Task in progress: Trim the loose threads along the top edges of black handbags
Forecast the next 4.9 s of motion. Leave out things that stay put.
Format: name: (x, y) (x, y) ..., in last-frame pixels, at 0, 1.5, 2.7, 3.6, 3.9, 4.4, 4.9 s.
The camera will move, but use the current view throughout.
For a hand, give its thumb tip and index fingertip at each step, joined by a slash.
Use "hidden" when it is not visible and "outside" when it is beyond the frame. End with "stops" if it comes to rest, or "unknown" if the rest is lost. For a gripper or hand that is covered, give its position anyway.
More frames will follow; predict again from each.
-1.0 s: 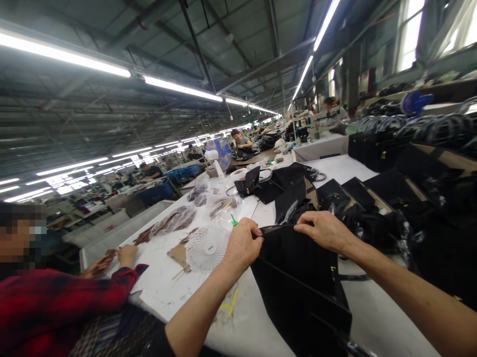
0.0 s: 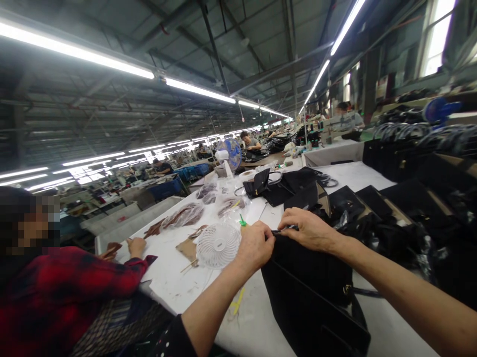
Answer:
black handbag with tan interior: (313, 293) (310, 277) (308, 298) (311, 284) (313, 282) (315, 283) (307, 275)
left hand: (270, 237)/(272, 241) (272, 235)/(274, 239) (270, 234)/(268, 238) (266, 246)/(264, 235) (267, 243)/(264, 236) (278, 251)/(267, 239) (259, 262)/(264, 237)
right hand: (283, 231)/(281, 233) (277, 345)/outside (298, 234)/(297, 229) (294, 234)/(299, 240) (292, 233)/(289, 232) (282, 235)/(279, 231) (291, 237)/(285, 230)

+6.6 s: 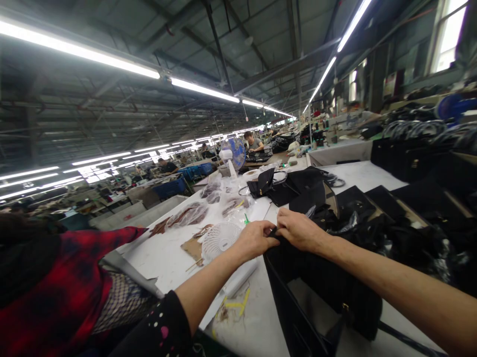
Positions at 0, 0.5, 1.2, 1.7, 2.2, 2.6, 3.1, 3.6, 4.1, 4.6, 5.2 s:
black handbag with tan interior: (319, 286) (320, 282) (320, 284) (319, 283) (323, 281) (321, 281) (320, 286) (328, 295) (305, 284) (292, 286) (287, 286)
left hand: (276, 244)/(276, 236) (279, 234)/(280, 231) (277, 232)/(278, 233) (281, 229)/(279, 231) (282, 228)/(281, 231) (281, 230)/(280, 234) (282, 233)/(281, 237) (273, 252)/(275, 249) (292, 253)/(283, 236) (270, 269)/(275, 266) (268, 265)/(272, 263)
right hand: (280, 231)/(282, 234) (294, 229)/(289, 224) (289, 231)/(284, 221) (286, 228)/(285, 229) (318, 237)/(315, 242) (297, 229)/(300, 235) (284, 237)/(287, 234) (287, 240)/(293, 240) (298, 234)/(307, 234) (291, 235)/(296, 234) (301, 235)/(298, 236)

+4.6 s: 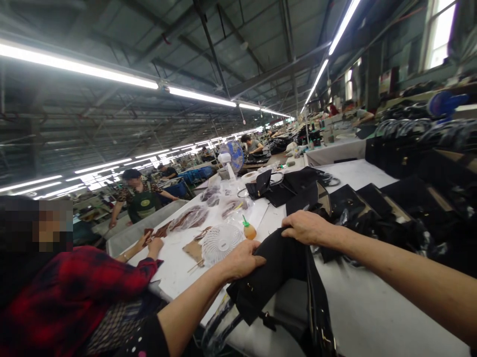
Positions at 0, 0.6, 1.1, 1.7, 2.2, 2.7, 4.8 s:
black handbag with tan interior: (285, 280) (281, 280) (282, 277) (281, 281) (281, 269) (282, 275) (288, 277)
left hand: (265, 264)/(270, 262) (262, 261)/(266, 259) (269, 244)/(264, 256) (278, 239)/(273, 242) (286, 240)/(281, 239) (283, 238)/(279, 242) unknown
right hand: (284, 233)/(289, 232) (294, 232)/(291, 234) (289, 234)/(289, 233) (282, 233)/(284, 238) unknown

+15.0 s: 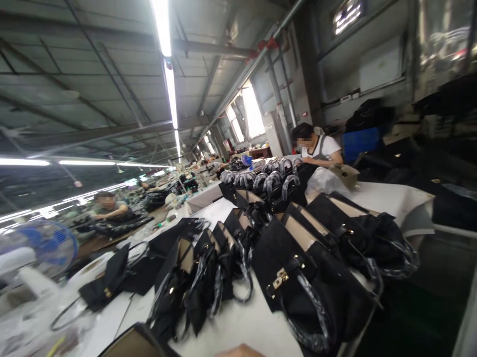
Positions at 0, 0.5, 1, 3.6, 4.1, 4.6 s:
right hand: outside (235, 324)/(231, 308) outside outside outside outside

